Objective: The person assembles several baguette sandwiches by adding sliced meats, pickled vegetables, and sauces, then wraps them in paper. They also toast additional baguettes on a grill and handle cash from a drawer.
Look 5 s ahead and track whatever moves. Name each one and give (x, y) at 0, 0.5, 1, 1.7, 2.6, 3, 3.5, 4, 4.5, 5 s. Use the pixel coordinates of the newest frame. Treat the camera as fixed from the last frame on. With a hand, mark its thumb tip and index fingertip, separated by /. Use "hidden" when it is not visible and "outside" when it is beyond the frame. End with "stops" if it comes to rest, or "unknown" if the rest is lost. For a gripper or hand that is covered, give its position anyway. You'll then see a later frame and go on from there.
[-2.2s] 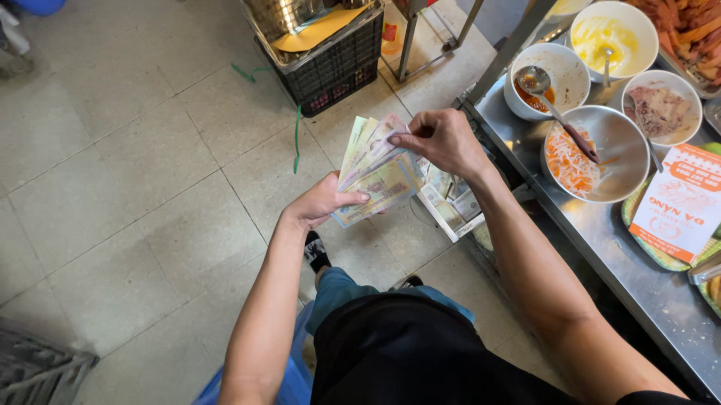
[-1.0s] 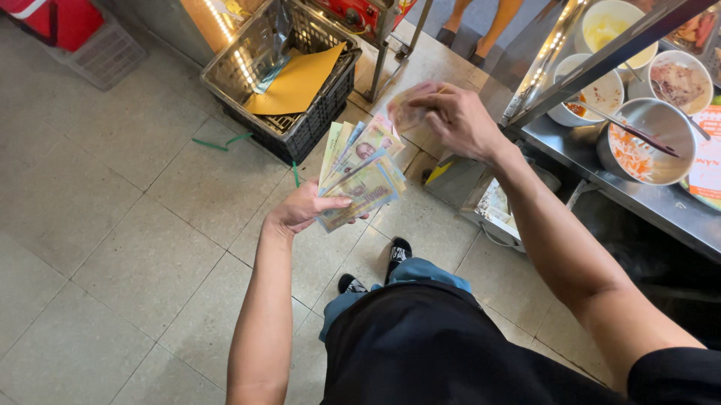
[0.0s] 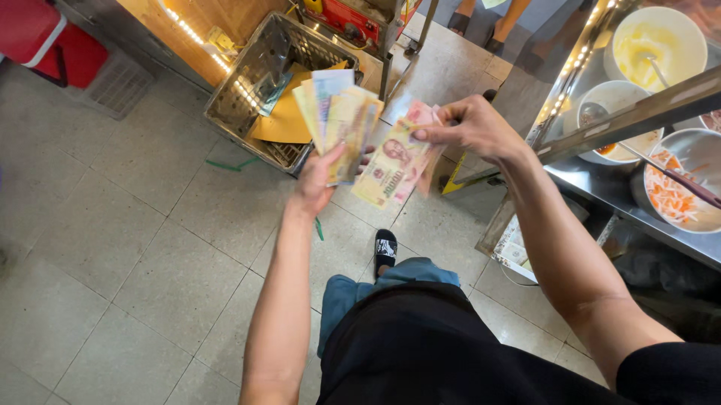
stack of banknotes: (338, 118) (333, 102) (325, 139) (344, 134) (540, 229) (626, 306) (704, 367) (687, 315) (667, 276) (568, 263)
pink banknote: (426, 146) (477, 70) outside outside hidden hidden hidden hidden hidden hidden
yellow 10,000 dong banknote: (394, 160) (369, 132) (352, 162) (366, 151) hidden hidden hidden hidden hidden hidden
green banknote: hidden outside outside outside (622, 279) outside hidden hidden hidden hidden
left hand: (345, 144)/(359, 133) (366, 132)/(355, 107) (349, 162)/(342, 139) (363, 151)/(361, 132) (518, 245)/(503, 229) (616, 327)/(622, 316) (673, 370)/(659, 354) (659, 324)/(641, 326) (643, 280)/(628, 287) (567, 262)/(572, 285)
right hand: (422, 138)/(432, 137) (503, 53)/(492, 55) outside (522, 17)/outside (540, 243)/(534, 227) (629, 324)/(639, 310) (700, 361)/outside (684, 315)/outside (660, 275)/(702, 257) (624, 269)/(590, 291)

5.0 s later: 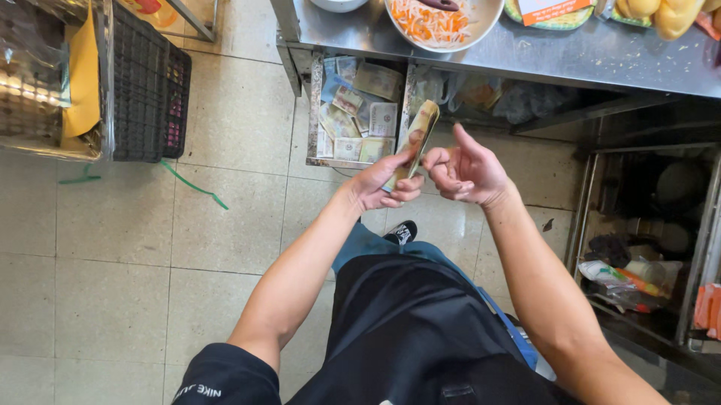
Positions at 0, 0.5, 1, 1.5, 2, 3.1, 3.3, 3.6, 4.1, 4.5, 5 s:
stack of banknotes: (413, 144) (377, 140) (359, 112) hidden hidden hidden hidden hidden hidden hidden hidden
metal cash drawer: (358, 113) (358, 113) (358, 113) (378, 111) hidden hidden hidden hidden hidden hidden hidden
white and orange paper bag: hidden hidden hidden hidden hidden outside outside outside outside (652, 88) (549, 95)
left hand: (413, 143)/(424, 165) (369, 138)/(366, 162) (326, 164)/(345, 179) (356, 155)/(356, 158) (474, 93)/(474, 95) outside outside outside outside (616, 63)/(592, 75) (534, 86)/(524, 86)
right hand: (464, 127)/(437, 164) (405, 117)/(393, 92) (362, 102)/(361, 113) (429, 94)/(415, 94) (623, 58)/(615, 90) outside outside outside outside (708, 21)/(706, 7) outside

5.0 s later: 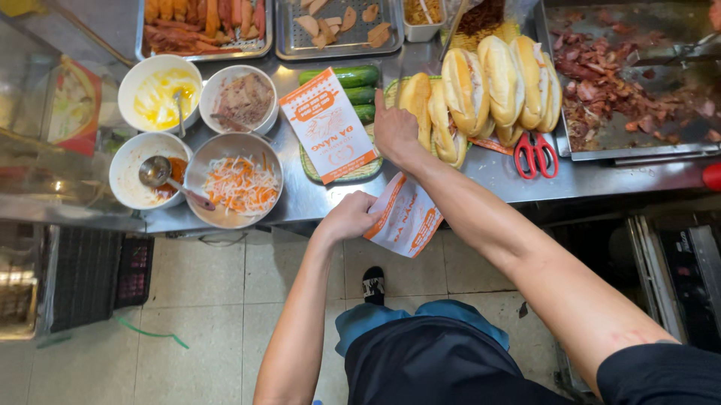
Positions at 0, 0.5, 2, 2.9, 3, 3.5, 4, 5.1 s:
white and orange paper bag: (403, 216) (601, 269) outside outside outside (655, 128) outside outside
metal tongs: (380, 99) (689, 164) (685, 277) (681, 316) (671, 275) (639, 216) outside outside
sandwich press lid: (701, 298) (701, 298) outside outside stops
toasted baguette sandwich: hidden hidden outside (692, 232) (658, 190) (632, 157) hidden (628, 193)
left hand: (384, 213)/(382, 211) (550, 261)/(542, 250) outside (679, 144)/(649, 143) (665, 111)/(632, 110) (600, 183)/(594, 176) (674, 222)/(661, 210) outside/(714, 385)
right hand: (386, 119)/(383, 81) (664, 206)/(635, 189) (647, 284)/(645, 281) (666, 364)/(667, 340) (660, 325)/(659, 302) (626, 237)/(622, 227) (696, 385)/(717, 389) outside

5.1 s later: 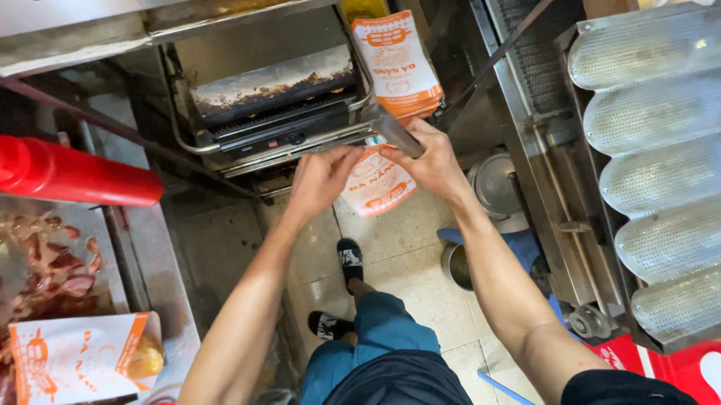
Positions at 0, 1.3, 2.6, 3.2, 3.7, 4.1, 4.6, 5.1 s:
white and orange paper bag: (377, 180) (196, 81) (37, 341) (61, 348) stops
white and orange paper bag: (394, 62) (394, 62) (394, 62) (394, 62) (399, 70) (461, 80) (417, 88) (393, 167)
metal tongs: (394, 132) (251, 114) (202, 289) (373, 93) (436, 60) (425, 105) (427, 66) (418, 116)
sandwich press lid: (270, 79) (253, 41) (265, 75) stops
toasted baguette sandwich: hidden (233, 87) (118, 342) (126, 347) stops
left hand: (355, 156)/(357, 158) (187, 73)/(170, 35) (131, 304)/(123, 314) (230, 184)/(231, 197) (384, 129)/(375, 126) (373, 145)/(374, 137) (369, 148)/(372, 143) (374, 160)/(373, 153)
right hand: (384, 153)/(396, 143) (253, 128)/(254, 120) (224, 291)/(215, 280) (374, 128)/(388, 116) (432, 92)/(438, 92) (413, 133)/(419, 131) (403, 91)/(433, 78) (410, 156)/(417, 147)

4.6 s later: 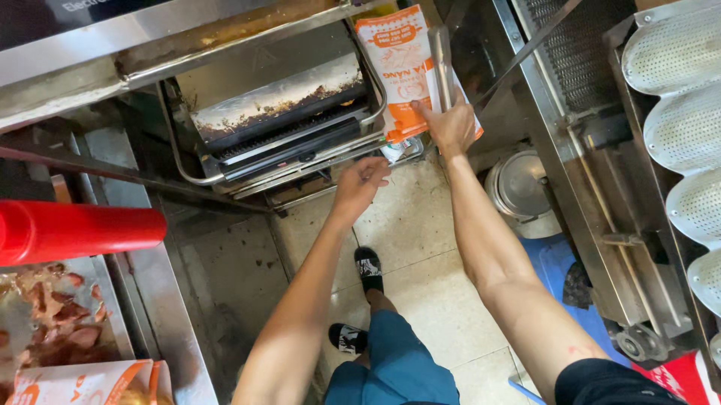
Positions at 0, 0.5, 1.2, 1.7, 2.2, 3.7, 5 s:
white and orange paper bag: (434, 96) (412, 189) (314, 239) (296, 176) (235, 130) (231, 245) outside
metal tongs: (443, 70) (437, 129) (338, 166) (352, 159) (324, 150) (368, 256) (442, 56)
sandwich press lid: (276, 96) (276, 96) (276, 96) (268, 98) (268, 65) (265, 99) (265, 99)
toasted baguette sandwich: (277, 104) (277, 104) (277, 104) (277, 104) (277, 104) (257, 247) outside
left hand: (385, 163)/(387, 157) (391, 180)/(390, 172) (277, 228)/(305, 220) (287, 181)/(271, 169) (220, 135)/(195, 128) (312, 275)/(302, 278) (365, 150)/(370, 146)
right hand: (417, 99)/(450, 82) (430, 173)/(437, 162) (334, 199)/(345, 187) (371, 200)/(380, 178) (340, 169)/(336, 168) (389, 268)/(376, 252) (430, 92)/(452, 94)

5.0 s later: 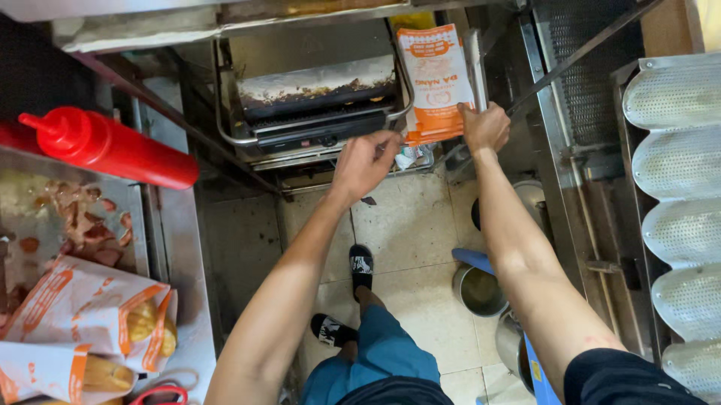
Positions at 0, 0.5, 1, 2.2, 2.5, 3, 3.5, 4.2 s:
white and orange paper bag: (436, 79) (447, 115) (416, 171) (351, 265) (350, 267) (358, 257) (392, 254) (378, 236)
metal tongs: (477, 73) (507, 98) (466, 153) (396, 250) (376, 242) (367, 247) (396, 199) (382, 155)
left hand: (395, 141)/(399, 140) (447, 163)/(448, 128) (336, 142)/(344, 157) (344, 277)/(344, 278) (341, 270)/(323, 273) (356, 256)/(355, 255) (385, 248)/(374, 225) (343, 196)/(352, 197)
right hand: (460, 104)/(478, 110) (468, 138)/(472, 128) (440, 126)/(434, 141) (386, 276)/(389, 271) (369, 255)/(369, 254) (363, 261)/(366, 254) (394, 240)/(404, 240) (378, 189)/(382, 169)

